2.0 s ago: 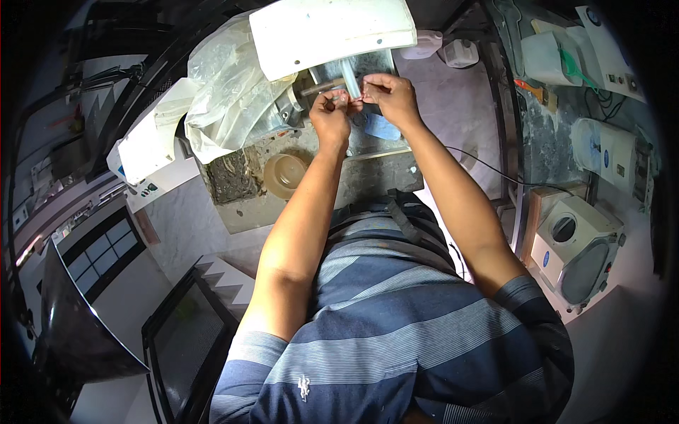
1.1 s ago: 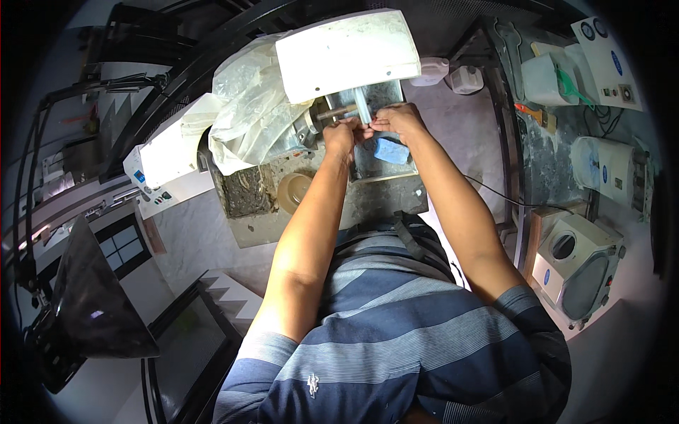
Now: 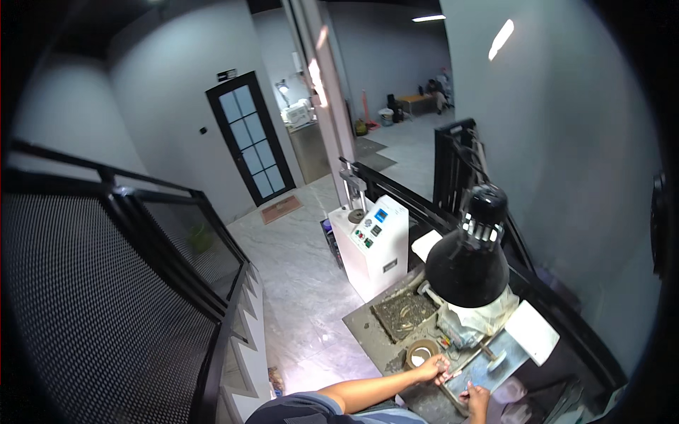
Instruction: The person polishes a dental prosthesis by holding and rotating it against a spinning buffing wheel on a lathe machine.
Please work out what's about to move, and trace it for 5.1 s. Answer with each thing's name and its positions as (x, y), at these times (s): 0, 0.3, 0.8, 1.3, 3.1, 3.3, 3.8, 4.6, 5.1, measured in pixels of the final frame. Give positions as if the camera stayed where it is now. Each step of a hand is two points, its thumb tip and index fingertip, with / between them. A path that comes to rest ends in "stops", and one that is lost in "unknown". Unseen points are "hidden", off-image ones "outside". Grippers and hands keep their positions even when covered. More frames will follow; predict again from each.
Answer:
small pink dental prosthesis: (456, 378) (447, 376) (420, 370) (411, 367) (490, 389) (497, 389) (479, 386) (488, 381) (488, 380)
left hand: (446, 366)/(448, 363) (443, 368)/(444, 363) (420, 361)/(423, 360) (406, 356)/(416, 348) (483, 388)/(490, 380) (489, 389)/(494, 384) (475, 385)/(478, 386) (483, 375)/(486, 373) (485, 377)/(486, 378)
right hand: (468, 384)/(466, 392) (453, 376)/(448, 381) (426, 373)/(426, 372) (424, 368)/(418, 368) (497, 394)/(495, 395) (505, 392)/(503, 392) (488, 384)/(488, 384) (498, 377)/(498, 374) (497, 378)/(499, 373)

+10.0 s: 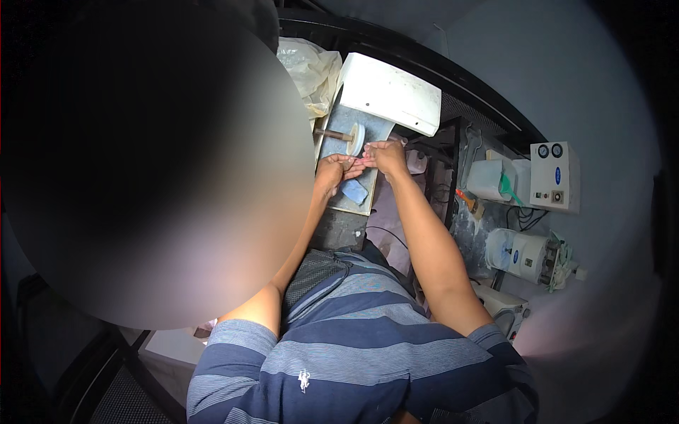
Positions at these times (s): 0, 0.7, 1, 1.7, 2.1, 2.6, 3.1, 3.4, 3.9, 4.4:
small pink dental prosthesis: (362, 160) (356, 159) (353, 160) (348, 159) (349, 159) (353, 158) (355, 158) (351, 159) (348, 160) (342, 169)
left hand: (351, 158)/(353, 159) (344, 155)/(346, 153) (343, 149)/(344, 150) (341, 147)/(343, 149) (343, 148)/(343, 149) (344, 154)/(343, 150) (342, 154)/(345, 151) (342, 150)/(343, 148) (339, 149)/(340, 150) (334, 159)/(334, 158)
right hand: (366, 147)/(365, 147) (363, 149)/(364, 146) (364, 150)/(363, 148) (363, 153)/(356, 155) (364, 150)/(359, 151) (360, 152)/(358, 149) (360, 155)/(359, 152) (362, 150)/(361, 149) (360, 152)/(355, 154) (357, 162)/(351, 165)

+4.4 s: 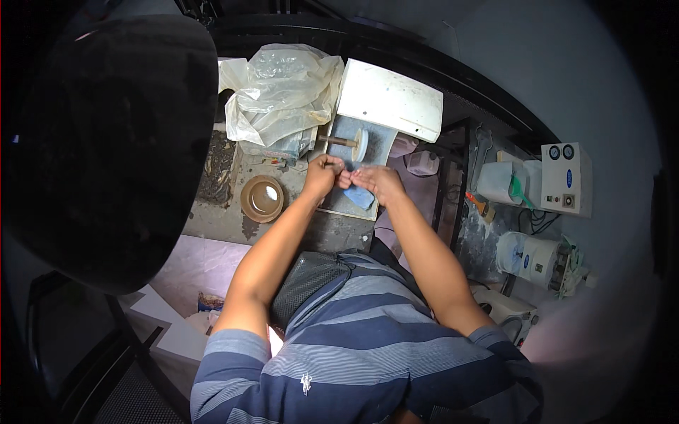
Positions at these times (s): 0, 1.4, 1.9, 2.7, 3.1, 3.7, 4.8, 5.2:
small pink dental prosthesis: (350, 174) (323, 209) (327, 210) (327, 207) (361, 175) (372, 162) stops
left hand: (341, 164)/(341, 162) (311, 212)/(315, 199) (311, 212)/(316, 199) (318, 209)/(324, 197) (352, 172)/(355, 171) (361, 164)/(363, 162) stops
right hand: (364, 166)/(359, 169) (338, 212)/(339, 204) (345, 216)/(344, 204) (340, 213)/(342, 199) (364, 173)/(364, 167) (375, 151)/(372, 150) stops

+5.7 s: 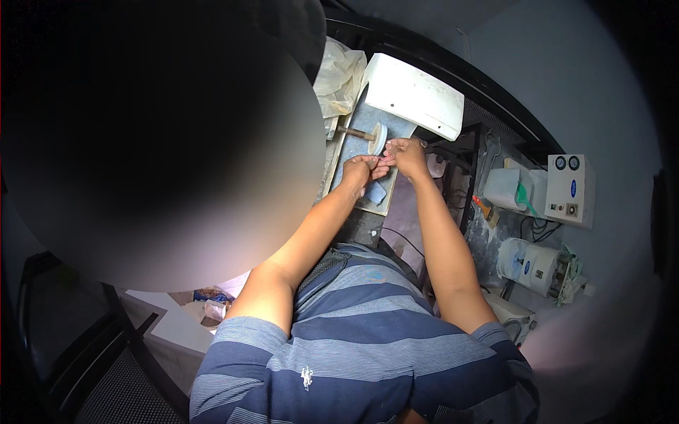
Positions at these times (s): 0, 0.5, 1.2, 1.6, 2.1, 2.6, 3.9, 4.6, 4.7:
small pink dental prosthesis: (385, 159) (384, 160) (364, 172) (363, 167) (364, 162) (366, 160) stops
left hand: (374, 158)/(377, 159) (373, 158)/(376, 159) (364, 172)/(366, 167) (361, 164)/(363, 164) (361, 153)/(361, 155) stops
right hand: (387, 145)/(387, 145) (386, 146)/(386, 145) (373, 176)/(374, 170) (372, 169)/(374, 167) (371, 162)/(369, 162) (373, 161)/(369, 165) (377, 152)/(379, 155) stops

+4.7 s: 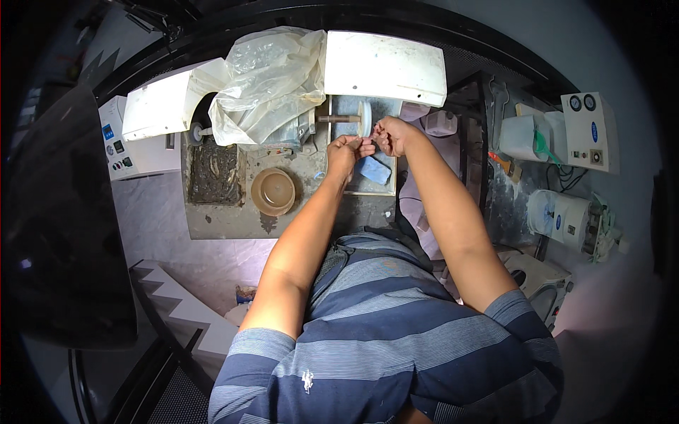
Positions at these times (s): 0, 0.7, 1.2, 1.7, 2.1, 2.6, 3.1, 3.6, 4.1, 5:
right hand: (374, 128)/(377, 131) (375, 128)/(378, 132) (373, 129)/(377, 132) (372, 131)/(373, 133) (375, 133)/(378, 136) (374, 126)/(377, 129) (372, 129)/(373, 132) (372, 139)/(373, 149) (373, 141)/(373, 144) (372, 151)/(366, 157)

